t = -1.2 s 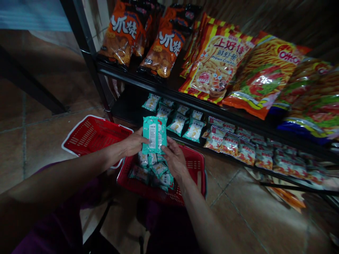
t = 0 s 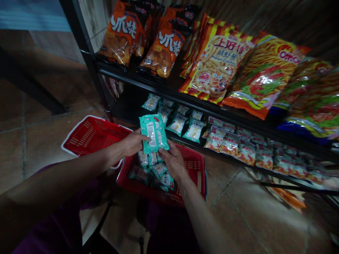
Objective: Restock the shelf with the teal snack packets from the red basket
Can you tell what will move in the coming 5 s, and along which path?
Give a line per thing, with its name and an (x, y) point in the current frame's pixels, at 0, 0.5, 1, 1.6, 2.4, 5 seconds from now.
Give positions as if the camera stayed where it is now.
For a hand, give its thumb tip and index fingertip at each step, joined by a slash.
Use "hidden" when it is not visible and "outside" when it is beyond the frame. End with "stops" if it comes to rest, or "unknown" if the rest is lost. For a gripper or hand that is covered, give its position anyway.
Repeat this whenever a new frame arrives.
teal snack packet: (154, 133) (153, 134) (154, 139) (156, 138) (161, 139) (146, 119)
left hand: (153, 140)/(155, 130) (153, 138)/(153, 130) (157, 143)/(158, 134) (155, 134)/(158, 137) (153, 139)/(154, 135) unknown
right hand: (159, 148)/(161, 138) (161, 149)/(168, 133) (160, 156)/(160, 135) (152, 153)/(159, 135) (163, 148)/(163, 138) (144, 132)/(146, 130)

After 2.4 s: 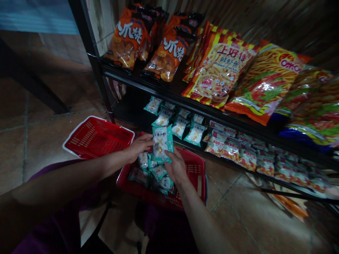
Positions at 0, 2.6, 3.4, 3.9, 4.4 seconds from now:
teal snack packet: (162, 142) (147, 121) (143, 105) (144, 103) (144, 103)
right hand: (164, 150)/(164, 141) (146, 134)/(148, 132) (141, 115)/(144, 114) (143, 113)/(146, 112) unknown

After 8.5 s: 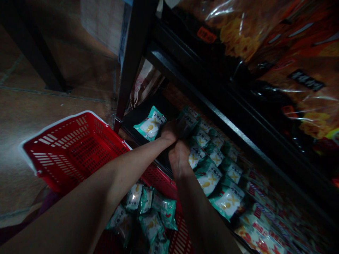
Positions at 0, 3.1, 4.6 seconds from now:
teal snack packet: (150, 124) (150, 124) (166, 125)
left hand: (179, 127)/(177, 125) (174, 129)/(174, 126) (167, 123)/(160, 116)

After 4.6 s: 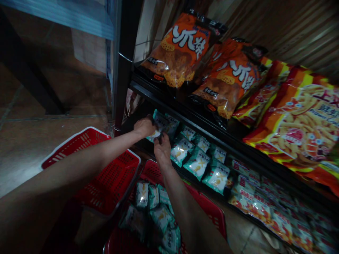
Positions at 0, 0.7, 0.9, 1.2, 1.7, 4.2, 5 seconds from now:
teal snack packet: (158, 127) (168, 134) (168, 134) (168, 134) (166, 134) (172, 141) (172, 141)
left hand: (156, 125)/(151, 120) (166, 132)/(164, 127) (165, 135)/(163, 130) (163, 135)/(161, 130) (162, 136)/(161, 132) (169, 173)/(169, 164) (174, 163)/(175, 151)
right hand: (155, 138)/(160, 130) (165, 142)/(168, 134) (164, 144)/(166, 135) (164, 143)/(165, 138) (164, 143)/(163, 139) (204, 196)/(199, 185) unknown

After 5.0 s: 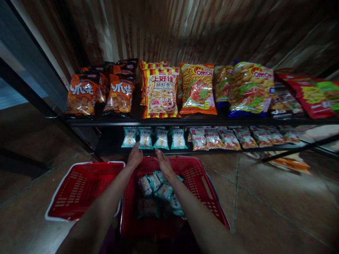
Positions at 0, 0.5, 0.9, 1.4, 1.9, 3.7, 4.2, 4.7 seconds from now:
left hand: (140, 150)/(140, 142) (141, 150)/(140, 142) (142, 150)/(141, 143) (141, 150)/(141, 143) (122, 143)/(123, 138) (127, 137)/(125, 132) stops

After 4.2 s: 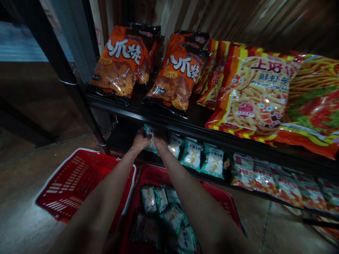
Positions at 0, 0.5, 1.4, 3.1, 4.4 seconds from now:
teal snack packet: hidden hidden hidden (172, 225) (171, 206)
left hand: (150, 135)/(147, 128) (151, 135)/(148, 128) (159, 151)/(163, 151) (158, 190)/(157, 192) (168, 193)/(162, 179)
right hand: (154, 134)/(151, 130) (155, 133)/(152, 130) (182, 187)/(177, 179) (179, 236)/(171, 212) (177, 241)/(172, 224)

